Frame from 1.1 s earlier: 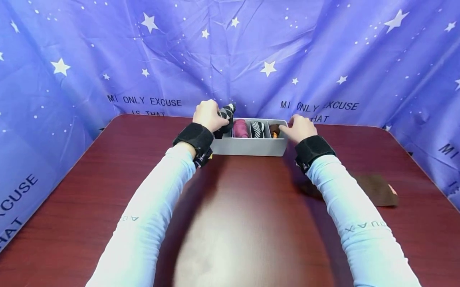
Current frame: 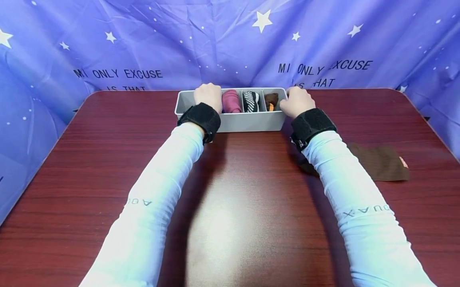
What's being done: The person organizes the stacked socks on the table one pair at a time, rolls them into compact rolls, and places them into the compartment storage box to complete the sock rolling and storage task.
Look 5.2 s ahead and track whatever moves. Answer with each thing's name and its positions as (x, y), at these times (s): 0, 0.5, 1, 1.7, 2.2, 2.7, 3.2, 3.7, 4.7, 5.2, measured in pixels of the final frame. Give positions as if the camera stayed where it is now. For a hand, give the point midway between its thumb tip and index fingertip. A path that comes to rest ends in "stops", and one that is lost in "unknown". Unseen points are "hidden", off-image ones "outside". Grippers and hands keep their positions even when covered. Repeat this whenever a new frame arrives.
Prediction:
brown socks with white lettering: (362, 162) (362, 162) (362, 162) (303, 236) (291, 245) (273, 199) (240, 230) (243, 234) (236, 219) (240, 224)
left hand: (222, 96) (223, 98) (231, 111) (258, 254) (246, 269) (232, 184) (242, 150) (253, 148) (246, 268) (241, 274)
right hand: (292, 102) (293, 102) (327, 129) (287, 262) (322, 214) (336, 219) outside outside (276, 276) (263, 267)

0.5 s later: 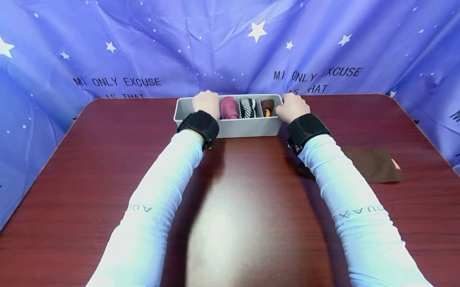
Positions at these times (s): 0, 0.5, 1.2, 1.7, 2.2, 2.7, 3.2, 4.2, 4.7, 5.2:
brown socks with white lettering: (357, 164) (357, 164) (300, 238) (288, 247) (270, 201) (239, 232) (242, 236) (235, 223) (238, 228) (238, 224)
left hand: (220, 104) (229, 117) (257, 255) (245, 271) (230, 187) (240, 154) (250, 152) (245, 270) (240, 275) (241, 267)
right hand: (288, 108) (321, 133) (284, 261) (318, 215) (329, 218) outside outside (274, 276) (262, 268) (268, 264)

